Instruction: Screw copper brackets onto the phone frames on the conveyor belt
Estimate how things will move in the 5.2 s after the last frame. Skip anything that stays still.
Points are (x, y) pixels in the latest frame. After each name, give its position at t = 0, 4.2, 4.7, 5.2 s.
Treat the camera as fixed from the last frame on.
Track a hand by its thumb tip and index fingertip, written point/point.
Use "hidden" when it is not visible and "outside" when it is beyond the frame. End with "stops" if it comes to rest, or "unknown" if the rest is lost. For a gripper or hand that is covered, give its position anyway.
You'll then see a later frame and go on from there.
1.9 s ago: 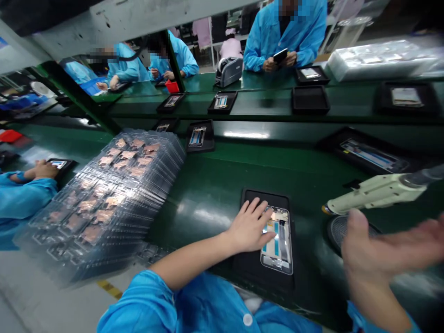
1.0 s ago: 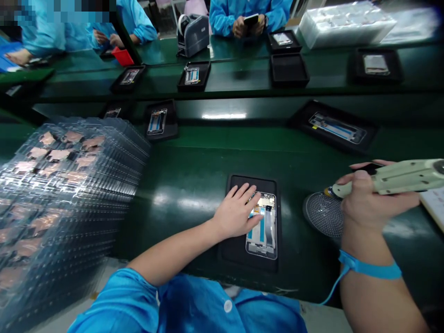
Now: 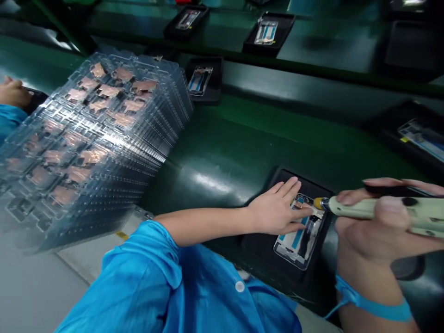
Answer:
pale green electric screwdriver: (395, 213) outside stops
black tray with phone frame: (293, 227) (336, 74) stops

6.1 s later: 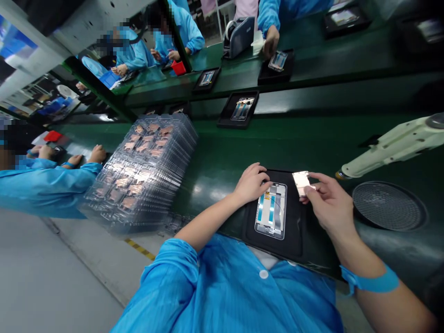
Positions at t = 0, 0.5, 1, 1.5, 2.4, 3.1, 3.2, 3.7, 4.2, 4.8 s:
pale green electric screwdriver: (392, 148) (392, 148) (392, 148) (392, 148) (392, 148) (392, 148) (392, 148) (392, 148) (392, 148) outside
black tray with phone frame: (275, 212) (275, 212) (276, 212) (276, 212) (276, 212) (278, 213) (278, 213) (278, 213) (283, 209) (300, 206)
copper bracket: (302, 183) (306, 181) (300, 181) (271, 190) (269, 190) (269, 189) (269, 189) (268, 190) (282, 188) (304, 184)
left hand: (271, 183)/(268, 183) (280, 197)/(281, 192) (277, 211)/(280, 205) (276, 220)/(278, 214) (276, 219)/(279, 209) (278, 220)/(279, 203) (278, 220)/(278, 203) (279, 220)/(278, 204) (284, 209)/(279, 184) (302, 197)/(300, 178)
right hand: (303, 185)/(307, 175) (306, 186)/(307, 183) (300, 187)/(305, 179) (279, 188)/(274, 186) (277, 189)/(273, 188) (284, 195)/(272, 190) (284, 194)/(272, 190) (282, 195)/(267, 186) (342, 156)/(397, 129) (413, 163)/(436, 160)

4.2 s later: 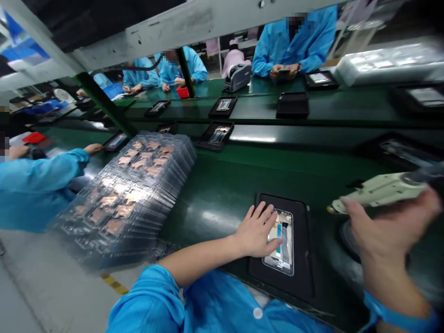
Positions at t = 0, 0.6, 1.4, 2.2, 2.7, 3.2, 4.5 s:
pale green electric screwdriver: (380, 191) outside outside (368, 207) (324, 197) (323, 197) outside
black tray with phone frame: (282, 242) (303, 227) (303, 221) (293, 226) (282, 224) (281, 225) (280, 154)
copper bracket: (281, 219) (306, 206) (306, 203) (292, 206) (283, 207) (281, 208) (281, 146)
left hand: (283, 242)/(277, 214) (301, 231)/(297, 210) (303, 232)/(297, 209) (307, 237)/(306, 216) (310, 242)/(311, 220) (309, 242)/(310, 221) (265, 175)/(266, 167)
right hand: (338, 195)/(381, 176) (401, 210)/(419, 208) (402, 216)/(429, 212) unknown

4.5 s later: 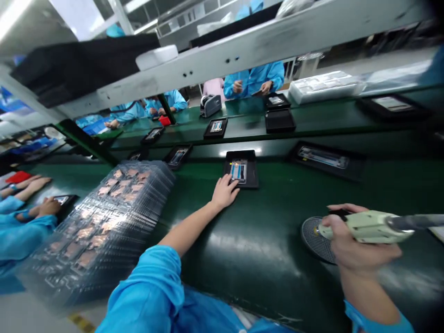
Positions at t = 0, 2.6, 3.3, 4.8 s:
pale green electric screwdriver: (364, 227) hidden (310, 201) (310, 201)
black tray with phone frame: (240, 170) (192, 174) stops
black tray with phone frame: (326, 159) (326, 159) (326, 159) (263, 271)
copper bracket: (239, 164) (192, 169) stops
copper bracket: hidden (145, 185) (199, 213) (264, 218)
left hand: (237, 189)/(237, 182) (149, 186)/(149, 180) (188, 222)/(191, 207) (256, 239)/(252, 235)

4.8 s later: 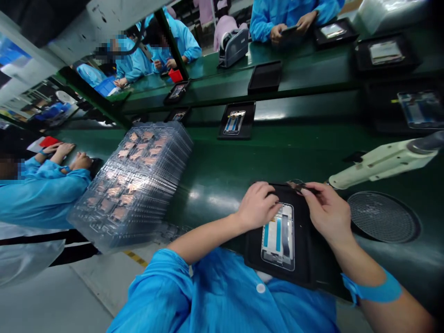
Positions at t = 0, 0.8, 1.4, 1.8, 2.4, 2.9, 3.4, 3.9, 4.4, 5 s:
pale green electric screwdriver: (382, 162) (382, 162) (382, 162) (382, 162) (382, 162) (382, 162) (382, 162) outside stops
black tray with phone frame: (280, 234) (280, 234) (278, 232) (279, 232) (280, 233) (280, 233) (283, 230) (299, 203) stops
copper bracket: (296, 186) (280, 201) (275, 210) (274, 211) (272, 211) (271, 212) (286, 210) (307, 188) stops
left hand: (283, 206)/(277, 203) (285, 239)/(286, 231) (283, 250)/(285, 241) (282, 249)/(286, 235) (284, 248)/(285, 227) (285, 248)/(284, 229) (284, 229)/(284, 208) (301, 206)/(305, 190) stops
right hand: (304, 190)/(303, 185) (292, 204)/(286, 200) (286, 211)/(281, 209) (285, 212)/(279, 209) (287, 222)/(273, 208) (287, 221)/(271, 207) unknown

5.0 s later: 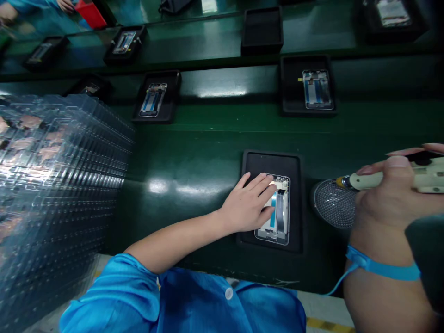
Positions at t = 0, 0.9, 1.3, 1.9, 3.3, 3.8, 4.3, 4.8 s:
pale green electric screwdriver: (409, 178) (400, 180) hidden hidden (320, 182) (355, 185) (385, 188) (417, 191)
black tray with phone frame: (271, 202) (271, 207) (270, 207) (269, 211) (267, 214) (237, 228) (211, 114) (212, 86)
black tray with phone frame: (309, 86) (309, 86) (309, 86) (309, 86) (309, 86) (309, 86) (309, 86) (286, 77)
copper bracket: (278, 184) (277, 190) (276, 189) (267, 190) (267, 194) (235, 206) (213, 103) (215, 73)
left hand: (273, 208)/(276, 188) (275, 216)/(276, 193) (275, 216)/(277, 193) (277, 218)/(277, 191) (278, 218)/(279, 191) (231, 264)/(228, 224) (195, 140)/(190, 132) (241, 117)/(238, 110)

